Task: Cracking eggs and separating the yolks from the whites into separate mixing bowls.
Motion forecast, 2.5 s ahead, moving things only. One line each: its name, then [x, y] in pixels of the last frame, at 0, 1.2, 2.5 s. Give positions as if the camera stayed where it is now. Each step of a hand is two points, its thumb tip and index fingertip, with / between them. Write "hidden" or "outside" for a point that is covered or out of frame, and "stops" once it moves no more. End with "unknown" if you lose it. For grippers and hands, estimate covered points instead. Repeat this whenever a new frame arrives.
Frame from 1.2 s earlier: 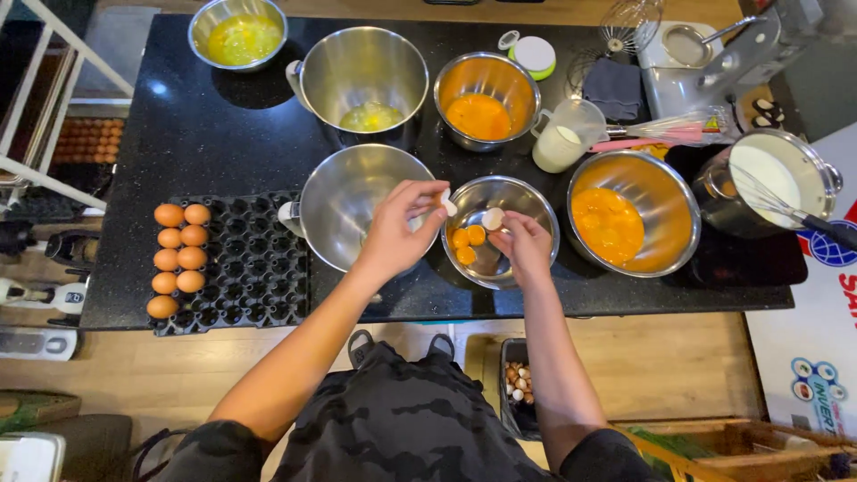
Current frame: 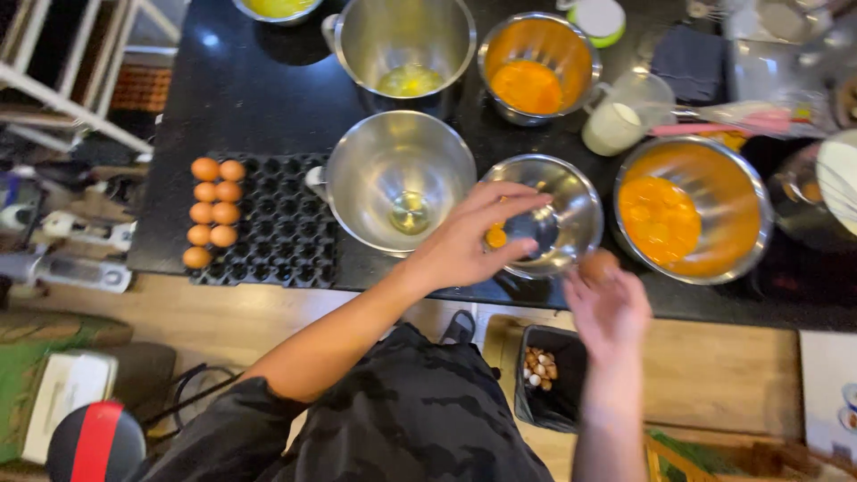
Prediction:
brown egg: [197, 257] [196, 256] [431, 203]
left hand: [530, 249]/[543, 202] [211, 259]/[184, 251] [439, 202]/[425, 181]
right hand: [620, 271]/[599, 258] [590, 223]/[591, 219] [463, 212]/[453, 176]

